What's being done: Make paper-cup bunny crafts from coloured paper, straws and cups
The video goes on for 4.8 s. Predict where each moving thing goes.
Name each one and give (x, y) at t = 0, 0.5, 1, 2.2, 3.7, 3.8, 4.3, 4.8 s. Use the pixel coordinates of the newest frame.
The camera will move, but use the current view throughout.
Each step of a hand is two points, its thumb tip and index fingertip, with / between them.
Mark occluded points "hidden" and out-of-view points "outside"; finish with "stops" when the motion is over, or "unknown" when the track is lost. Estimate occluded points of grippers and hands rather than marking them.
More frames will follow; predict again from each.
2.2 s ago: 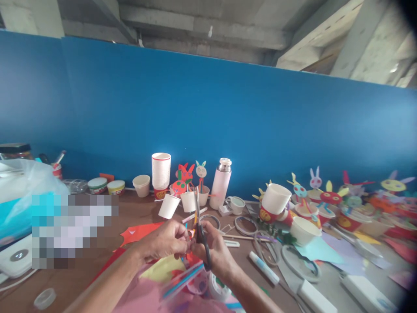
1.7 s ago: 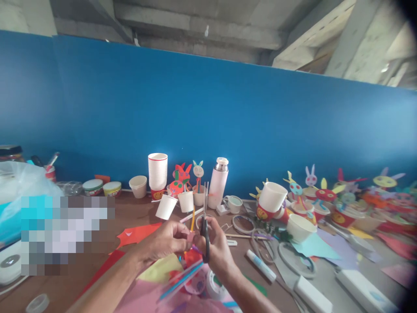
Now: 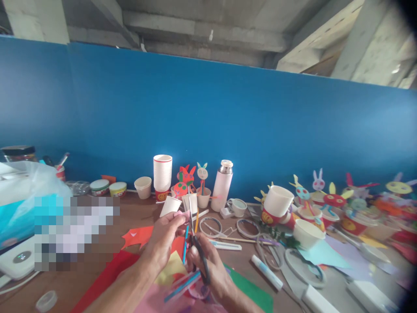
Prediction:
small pink paper piece: (186, 215) (188, 216) (188, 216) (185, 217) (183, 220) (182, 220) (178, 217) (177, 217)
left hand: (189, 214)/(189, 218) (190, 216)/(190, 219) (189, 217)/(190, 220) (188, 218)/(190, 219) (185, 223)/(181, 225) (185, 223)/(181, 225) (184, 225)/(181, 227) (182, 227)/(180, 226)
right hand: (191, 247)/(189, 245) (191, 248)/(188, 248) (191, 249)/(189, 248) (192, 248)/(190, 249) (193, 254)/(185, 252) (193, 254)/(187, 253) (191, 256)/(188, 252) (191, 258)/(189, 253)

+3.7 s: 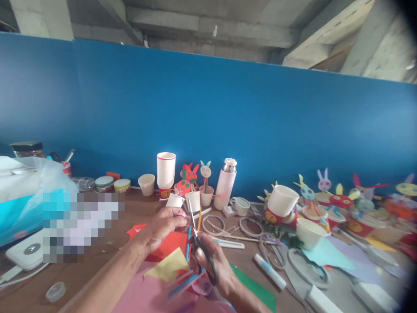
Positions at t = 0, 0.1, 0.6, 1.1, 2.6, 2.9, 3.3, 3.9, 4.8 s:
black-handled scissors: (196, 237) (196, 237) (196, 238) (195, 239) (216, 225) (216, 226) (217, 225) (199, 233) (196, 240)
small pink paper piece: (186, 217) (186, 217) (182, 215) (181, 214) (201, 236) (203, 230) (203, 228) (186, 207) (178, 205)
left hand: (189, 221)/(185, 222) (189, 220)/(185, 222) (188, 222)/(185, 224) (186, 224)/(183, 223) (205, 239)/(202, 242) (206, 232)/(204, 236) (205, 228)/(202, 233) (188, 212)/(188, 213) (181, 208)/(180, 211)
right hand: (197, 251)/(189, 249) (197, 251)/(190, 249) (195, 253)/(191, 249) (195, 254)/(192, 249) (203, 235)/(211, 225) (203, 233)/(212, 222) (204, 229)/(212, 222) (199, 243)/(193, 243) (191, 255)/(193, 249)

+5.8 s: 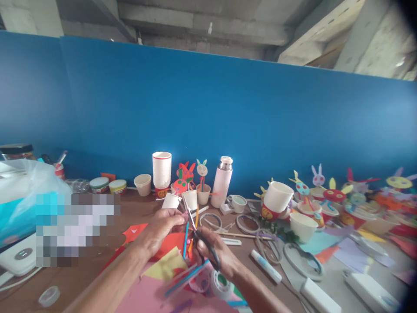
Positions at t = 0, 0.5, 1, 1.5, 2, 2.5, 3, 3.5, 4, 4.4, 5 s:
black-handled scissors: (195, 233) (196, 233) (195, 233) (196, 233) (195, 232) (195, 235) (197, 235) (213, 223) (202, 231) (201, 231) (210, 224)
small pink paper piece: (184, 215) (184, 215) (184, 215) (185, 216) (184, 215) (183, 217) (184, 220) (190, 232) (193, 239) (194, 237) (198, 235)
left hand: (187, 218)/(186, 220) (187, 216)/(186, 219) (187, 217)/(187, 218) (187, 217)/(187, 219) (187, 216)/(186, 220) (185, 220)/(184, 222) (185, 222)/(185, 224) (193, 234)/(188, 238) (186, 254)/(191, 259) (190, 250)/(190, 254) (201, 236)/(198, 239)
right hand: (199, 244)/(191, 245) (198, 246)/(192, 244) (197, 246)/(191, 245) (197, 244)/(191, 244) (197, 247)/(191, 245) (198, 249)/(192, 246) (206, 252)/(196, 247) (203, 238)/(204, 224) (193, 255)/(196, 235) (196, 249)/(197, 231) (202, 238)/(205, 223)

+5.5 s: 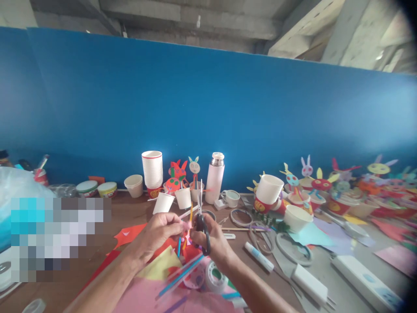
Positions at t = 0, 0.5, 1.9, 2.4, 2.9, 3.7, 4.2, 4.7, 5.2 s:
black-handled scissors: (201, 221) (188, 230) (188, 231) stops
small pink paper piece: (185, 226) (165, 200) (178, 213) (179, 214) (180, 214) (179, 214) (179, 214) (178, 215) (177, 217)
left hand: (190, 224)/(185, 231) (165, 201)/(162, 209) (180, 213)/(179, 217) (180, 215)/(180, 218) (181, 215)/(180, 218) (180, 214)/(181, 216) (179, 216)/(179, 218) (178, 217)/(179, 218) (177, 219)/(179, 220)
right hand: (191, 234)/(195, 224) (187, 239)/(188, 247) (194, 236)/(185, 247) (188, 240)/(183, 247) (188, 239)/(185, 247) (191, 240)/(188, 245) (190, 241)/(184, 243) (191, 242)/(184, 244) (191, 245)/(187, 246)

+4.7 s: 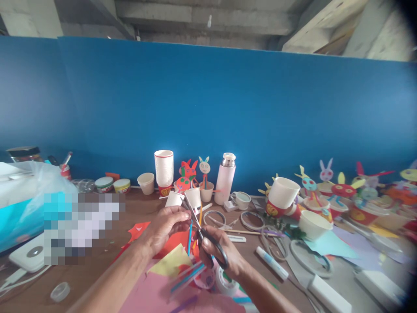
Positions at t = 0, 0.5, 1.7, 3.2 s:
black-handled scissors: (200, 231) (201, 232) (205, 229) (204, 244)
right hand: (204, 241)/(196, 243) (203, 245)/(198, 245) (201, 244)/(201, 240) (218, 253)/(217, 256)

